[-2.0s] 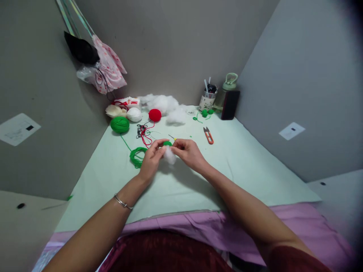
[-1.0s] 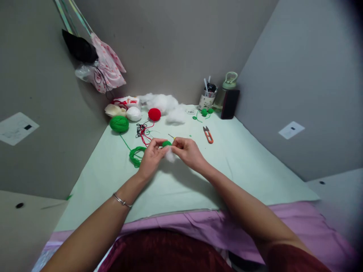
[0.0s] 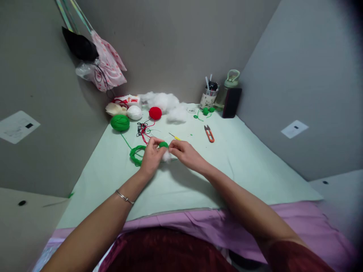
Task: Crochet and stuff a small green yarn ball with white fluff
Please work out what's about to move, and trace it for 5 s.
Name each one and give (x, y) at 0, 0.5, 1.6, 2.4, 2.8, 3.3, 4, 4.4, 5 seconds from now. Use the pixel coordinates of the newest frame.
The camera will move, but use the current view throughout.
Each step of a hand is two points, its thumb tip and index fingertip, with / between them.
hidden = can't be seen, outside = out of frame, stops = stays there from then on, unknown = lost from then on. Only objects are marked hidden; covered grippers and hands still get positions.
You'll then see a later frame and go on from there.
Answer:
small wad of white fluff: (166, 155) (167, 152) (167, 150) (169, 149) (164, 152) (164, 149) (168, 149) (167, 152) (164, 148)

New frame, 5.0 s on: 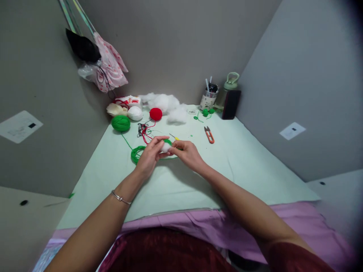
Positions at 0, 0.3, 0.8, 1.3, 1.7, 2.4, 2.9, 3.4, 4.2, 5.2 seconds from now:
small green crocheted ball: (168, 142) (165, 145) (168, 139) (164, 141) (154, 136) (158, 140) (159, 140) (161, 142) (158, 140) (157, 140)
small wad of white fluff: (166, 148) (166, 151) (167, 146) (165, 148) (156, 143) (160, 147) (162, 147) (164, 149) (160, 148) (156, 147)
yellow crochet hook: (177, 139) (177, 139) (177, 139) (177, 139) (177, 139) (179, 144) (182, 159) (184, 157) (181, 162) (181, 140)
left hand: (167, 142)/(168, 139) (168, 148)/(166, 141) (165, 141)/(169, 133) (167, 146)/(168, 138) (157, 139)/(155, 133) (162, 143)/(160, 135) (163, 144)/(161, 135) (165, 144)/(164, 140) (161, 143)/(161, 136) (156, 141)/(162, 139)
right hand: (169, 149)/(171, 155) (168, 150)/(172, 157) (170, 144)/(174, 151) (167, 146)/(169, 153) (175, 139)/(171, 139) (177, 143)/(173, 142) (170, 150)/(166, 152) (167, 146)/(168, 152) (166, 152)/(160, 157) (164, 151)/(168, 157)

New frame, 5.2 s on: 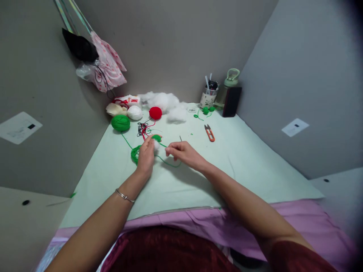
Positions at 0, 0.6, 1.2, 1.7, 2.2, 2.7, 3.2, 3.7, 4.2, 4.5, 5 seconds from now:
small green crocheted ball: (157, 139) (163, 143) (167, 142) (165, 144) (167, 144) (165, 144) (165, 144) (161, 144) (163, 145) (165, 145) (167, 146)
small wad of white fluff: (156, 146) (165, 151) (168, 148) (167, 152) (168, 151) (165, 150) (167, 149) (161, 149) (164, 149) (164, 150) (166, 145)
left hand: (156, 140)/(161, 138) (162, 145)/(168, 141) (168, 144)/(172, 138) (169, 145)/(167, 142) (170, 144)/(168, 141) (167, 145)/(168, 141) (170, 145)/(170, 142) (164, 144)/(164, 142) (165, 145)/(169, 141) (166, 145)/(170, 142) (170, 145)/(173, 142)
right hand: (164, 149)/(167, 156) (168, 148)/(169, 151) (171, 146)/(174, 151) (170, 150)/(171, 155) (170, 146)/(174, 152) (168, 150)/(169, 152) (170, 147)/(172, 154) (170, 150)/(170, 153) (169, 145)/(171, 141) (168, 149)/(169, 151) (169, 147)/(173, 155)

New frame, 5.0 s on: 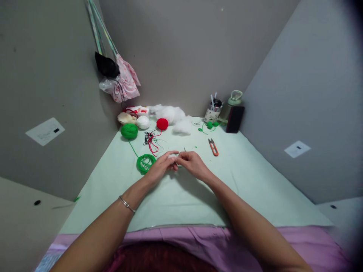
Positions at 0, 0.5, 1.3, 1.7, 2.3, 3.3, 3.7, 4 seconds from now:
left hand: (176, 157)/(179, 153) (173, 160)/(173, 155) (175, 158)/(172, 153) (172, 154)/(168, 152) (176, 154)/(169, 152) (176, 155)/(171, 152) (176, 155)/(167, 154) (173, 157)/(168, 154)
right hand: (175, 158)/(179, 166) (175, 162)/(174, 168) (172, 157)/(181, 164) (171, 161)/(171, 166) (175, 156)/(178, 164) (176, 156)/(179, 165) (175, 159)/(176, 167) (173, 163)/(171, 170)

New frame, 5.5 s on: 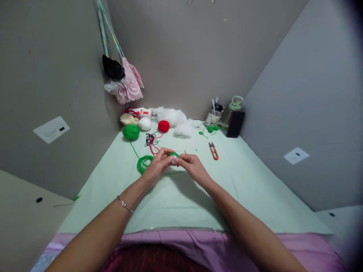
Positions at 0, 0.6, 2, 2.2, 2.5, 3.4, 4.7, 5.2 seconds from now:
small green crocheted ball: (174, 155) (170, 158) (172, 158) (174, 157) (172, 156) (171, 154) (163, 150) (165, 154)
yellow crochet hook: (185, 152) (185, 152) (185, 152) (185, 152) (185, 152) (185, 152) (185, 152) (188, 162)
left hand: (176, 157)/(174, 154) (172, 159)/(169, 155) (174, 159)/(174, 157) (176, 156)/(177, 155) (176, 157)/(177, 154) (175, 160)/(172, 151) (166, 150)/(164, 146) (170, 155)/(169, 150)
right hand: (175, 159)/(178, 167) (171, 165)/(169, 169) (173, 163)/(172, 165) (174, 159)/(174, 165) (175, 158)/(175, 165) (172, 157)/(176, 167) (189, 153)/(187, 150) (186, 160)/(183, 160)

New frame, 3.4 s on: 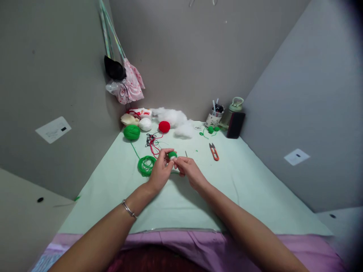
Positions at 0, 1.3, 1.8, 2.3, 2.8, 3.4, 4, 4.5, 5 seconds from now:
small green crocheted ball: (172, 155) (164, 150) (167, 155) (173, 158) (174, 158) (170, 156) (172, 156) stops
yellow crochet hook: (187, 155) (187, 155) (189, 163) (185, 160) (185, 160) (187, 176) (194, 174) (193, 185) (176, 166)
left hand: (177, 160)/(173, 151) (167, 150)/(166, 146) (171, 156)/(170, 151) (178, 162)/(177, 154) (179, 160)/(178, 155) (174, 159)/(174, 152) (175, 158)/(175, 152) (176, 158)/(177, 154) (175, 160)/(178, 156)
right hand: (174, 157)/(177, 168) (190, 154)/(188, 150) (187, 160)/(184, 160) (173, 160)/(180, 164) (176, 158)/(180, 163) (174, 162)/(171, 168) (177, 160)/(175, 167) (176, 161)/(176, 168) (174, 166)/(175, 173)

